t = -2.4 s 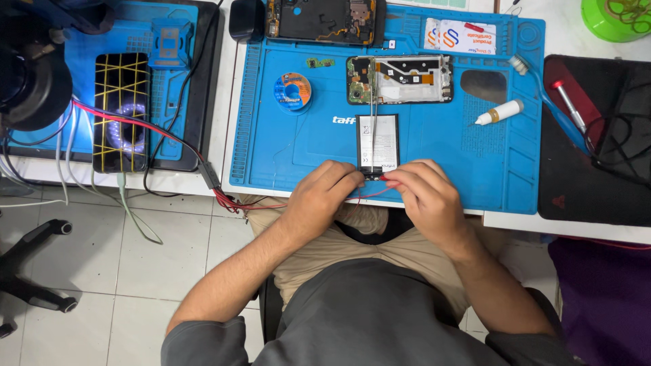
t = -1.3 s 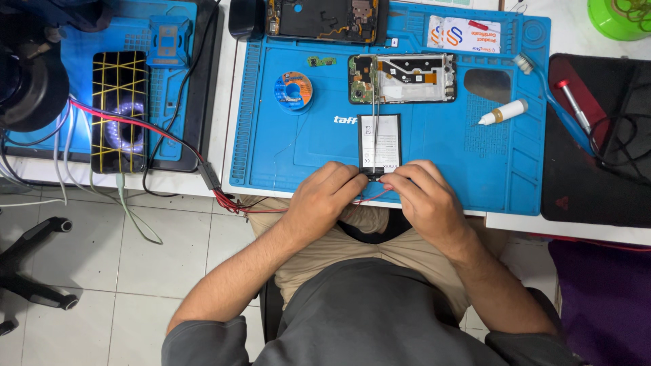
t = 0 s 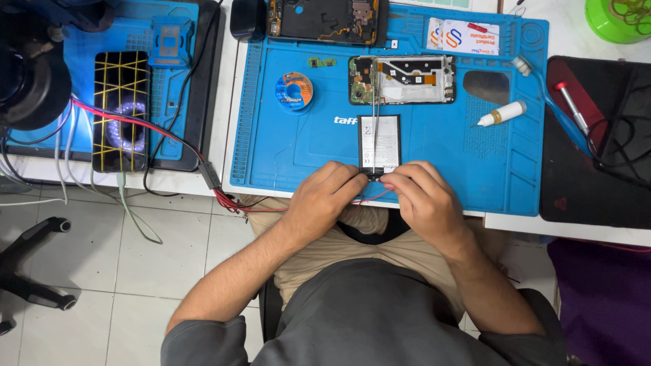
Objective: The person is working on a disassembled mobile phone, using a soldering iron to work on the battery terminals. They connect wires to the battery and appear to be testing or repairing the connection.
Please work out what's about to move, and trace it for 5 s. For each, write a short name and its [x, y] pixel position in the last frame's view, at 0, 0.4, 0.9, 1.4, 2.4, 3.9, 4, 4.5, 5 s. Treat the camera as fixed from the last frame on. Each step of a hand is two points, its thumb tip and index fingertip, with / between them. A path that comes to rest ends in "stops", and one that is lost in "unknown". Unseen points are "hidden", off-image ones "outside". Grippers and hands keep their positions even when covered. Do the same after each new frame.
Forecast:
black test probe with lead: [366, 176] [366, 176] [366, 178] [366, 179] [366, 180] hidden [365, 179] [331, 177] [352, 181]

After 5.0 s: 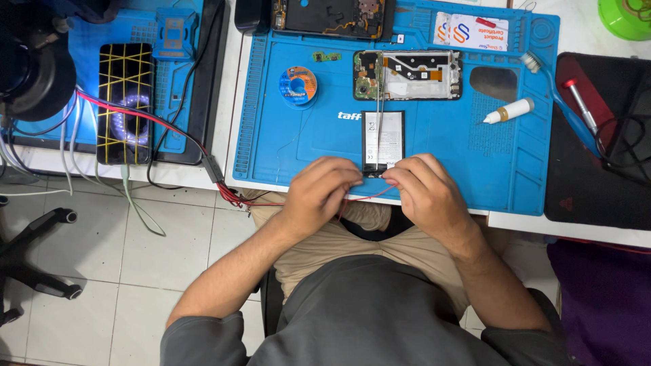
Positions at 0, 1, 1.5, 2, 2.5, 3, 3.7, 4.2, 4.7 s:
black test probe with lead: [358, 175] [369, 172] [370, 173] [370, 173] [341, 175] [363, 175] [367, 173] stops
red test probe with lead: [387, 177] [388, 176] [388, 176] [387, 177] [416, 185] [393, 175] [389, 176] stops
left hand: [348, 183]/[355, 177] [352, 191]/[366, 176] [357, 191]/[369, 174] [356, 191]/[369, 174] [346, 175]/[337, 171] [352, 184]/[360, 171] [353, 183]/[365, 172] stops
right hand: [396, 181]/[389, 176] [393, 182]/[390, 177] [395, 181]/[389, 177] [396, 181]/[389, 177] [414, 181]/[419, 181] [398, 173]/[397, 170] [396, 175]/[390, 171] stops

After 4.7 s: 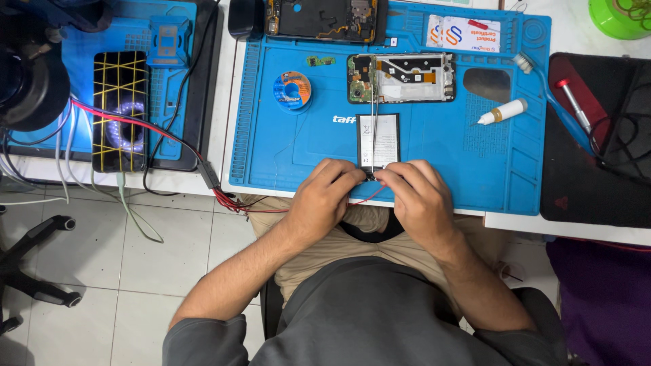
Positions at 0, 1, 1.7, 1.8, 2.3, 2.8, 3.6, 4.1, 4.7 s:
black test probe with lead: [365, 175] [350, 174] [362, 174] [363, 174] [364, 176] [366, 176] [355, 171] [352, 171] [362, 173]
red test probe with lead: [380, 178] [389, 180] [385, 177] [384, 177] [379, 178] [377, 178] [397, 175] [389, 176] [381, 175]
left hand: [345, 190]/[363, 174] [348, 177]/[351, 168] [357, 177]/[360, 170] [356, 178]/[361, 170] [354, 182]/[362, 171] [354, 186]/[365, 170] [350, 177]/[353, 168] [352, 175]/[356, 168] [361, 175]/[360, 169]
right hand: [394, 181]/[381, 172] [396, 176]/[393, 172] [390, 174]/[386, 170] [389, 173]/[386, 169] [392, 179]/[380, 168] [389, 179]/[375, 167] [399, 173]/[397, 167] [392, 174]/[393, 169] [386, 172]/[384, 168]

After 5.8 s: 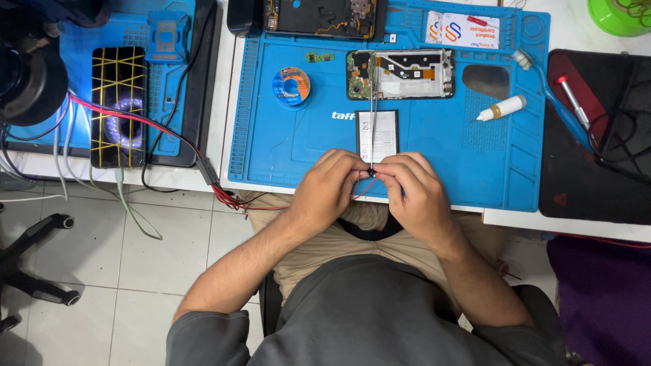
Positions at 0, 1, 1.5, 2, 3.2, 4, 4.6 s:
black test probe with lead: [365, 172] [366, 172] [345, 163] [353, 163] [364, 166] stops
red test probe with lead: [378, 174] [375, 174] [399, 171] [384, 169] stops
left hand: [363, 174]/[361, 168] [362, 175]/[363, 170] [350, 167]/[343, 155] [352, 168]/[353, 156] [363, 172]/[357, 166] stops
right hand: [382, 173]/[379, 168] [378, 174]/[379, 169] [401, 167]/[405, 164] [386, 167]/[386, 161] stops

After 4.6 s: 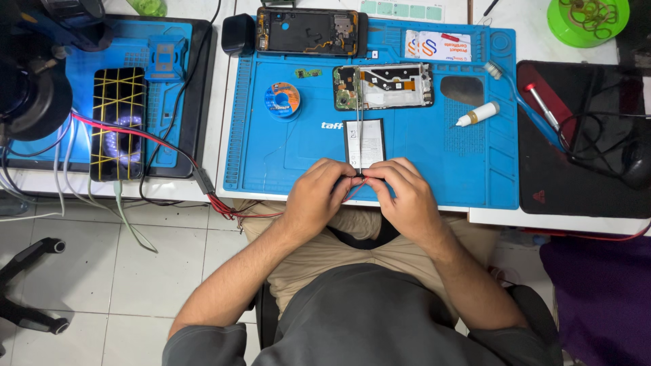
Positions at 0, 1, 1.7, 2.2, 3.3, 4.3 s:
red test probe with lead: [368, 176] [373, 178] [366, 178] [364, 177] [365, 177] [382, 175]
right hand: [370, 179]/[370, 173] [375, 175]/[372, 172] [368, 180]/[366, 173] [368, 180]/[365, 173] [367, 181]/[365, 172] [383, 173]/[384, 170]

